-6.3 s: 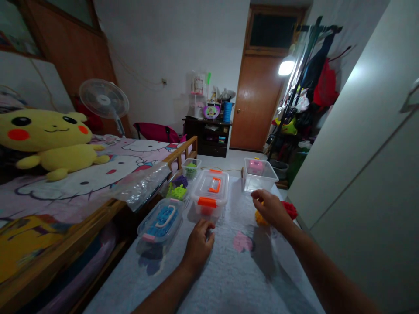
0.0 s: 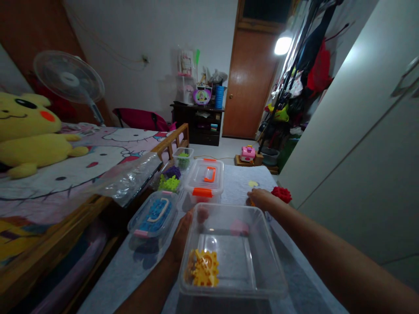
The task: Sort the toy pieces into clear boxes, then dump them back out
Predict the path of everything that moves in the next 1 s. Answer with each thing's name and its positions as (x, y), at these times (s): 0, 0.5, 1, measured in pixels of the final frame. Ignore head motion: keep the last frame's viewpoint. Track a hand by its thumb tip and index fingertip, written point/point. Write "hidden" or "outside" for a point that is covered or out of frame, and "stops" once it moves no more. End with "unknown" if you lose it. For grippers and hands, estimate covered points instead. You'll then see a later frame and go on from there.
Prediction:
stack of yellow toy pieces: (252, 201) (254, 183) (220, 247)
right hand: (254, 207)/(251, 199) (257, 193)/(250, 181) (226, 251)/(215, 238)

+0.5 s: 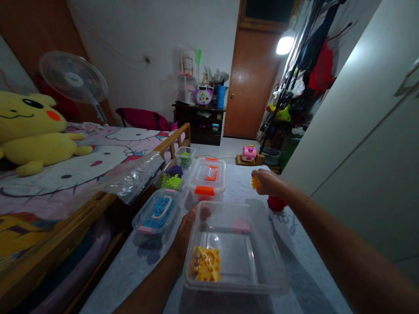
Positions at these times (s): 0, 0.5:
stack of yellow toy pieces: (255, 182) (222, 244)
right hand: (258, 192)/(252, 180) (228, 247)/(217, 235)

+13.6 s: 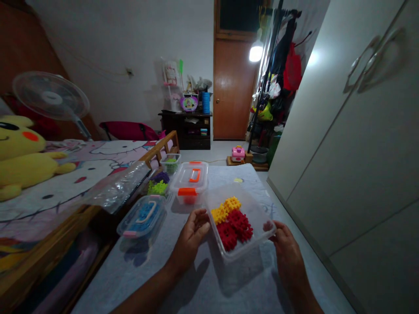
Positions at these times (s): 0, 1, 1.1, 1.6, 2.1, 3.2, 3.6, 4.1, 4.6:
clear open plastic box with pink label: (240, 222) (233, 222) (233, 221) (240, 182) (234, 178) stops
left hand: (210, 222)/(208, 211) (210, 245)/(203, 228) (215, 247)/(207, 226) (216, 224)/(214, 212) (208, 223)/(210, 218) (197, 216)/(199, 213) (195, 214)/(196, 211) (192, 204)/(191, 207) (189, 185)/(191, 190)
right hand: (275, 227)/(266, 225) (257, 198)/(255, 204) (259, 200)/(257, 204) (262, 183)/(261, 186) (253, 177)/(253, 179) (253, 190)/(253, 191) stops

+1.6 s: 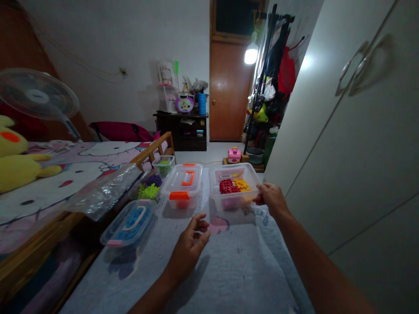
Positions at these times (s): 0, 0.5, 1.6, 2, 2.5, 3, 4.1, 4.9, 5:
clear open plastic box with pink label: (234, 185) (229, 181) (230, 181) (230, 181) (230, 181) (230, 181) (230, 181) (234, 197) (234, 199)
clear lidded box with orange handle: (183, 185) (183, 185) (183, 185) (183, 185) (183, 185) (184, 183) (185, 176) stops
left hand: (208, 230)/(206, 217) (201, 229)/(203, 223) (189, 221)/(191, 218) (187, 219)/(188, 217) (184, 209)/(183, 212) (181, 189)/(183, 194) (185, 206)/(184, 210) (188, 220)/(187, 220) (190, 222)/(189, 221)
right hand: (256, 186)/(255, 189) (247, 179)/(247, 182) (248, 193)/(247, 194) (248, 193)/(247, 195) (248, 194)/(247, 195) (248, 194)/(247, 195) (253, 180)/(252, 184) (247, 203)/(248, 202) (245, 207)/(245, 203)

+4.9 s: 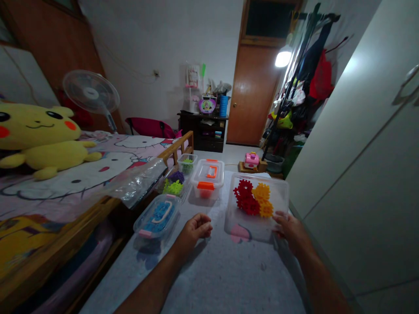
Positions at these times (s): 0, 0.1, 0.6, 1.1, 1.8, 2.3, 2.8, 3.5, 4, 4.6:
clear open plastic box with pink label: (257, 207) (257, 209) (255, 202) (242, 204) (240, 207) (265, 198) (268, 179) (261, 172) stops
bunch of red toy pieces: (246, 197) (246, 197) (246, 197) (246, 197) (212, 225) (216, 222) (220, 219) (220, 215) stops
left hand: (212, 224)/(210, 223) (214, 227)/(212, 224) (219, 239)/(214, 214) (227, 253)/(214, 212) (224, 241)/(210, 211) (217, 228)/(210, 210) (215, 229)/(211, 212) stops
right hand: (273, 216)/(273, 215) (271, 220)/(270, 216) (269, 218)/(267, 220) (261, 222)/(267, 209) (257, 228)/(274, 208) (266, 220)/(271, 214) (275, 196)/(274, 192) (278, 171)/(277, 173) unknown

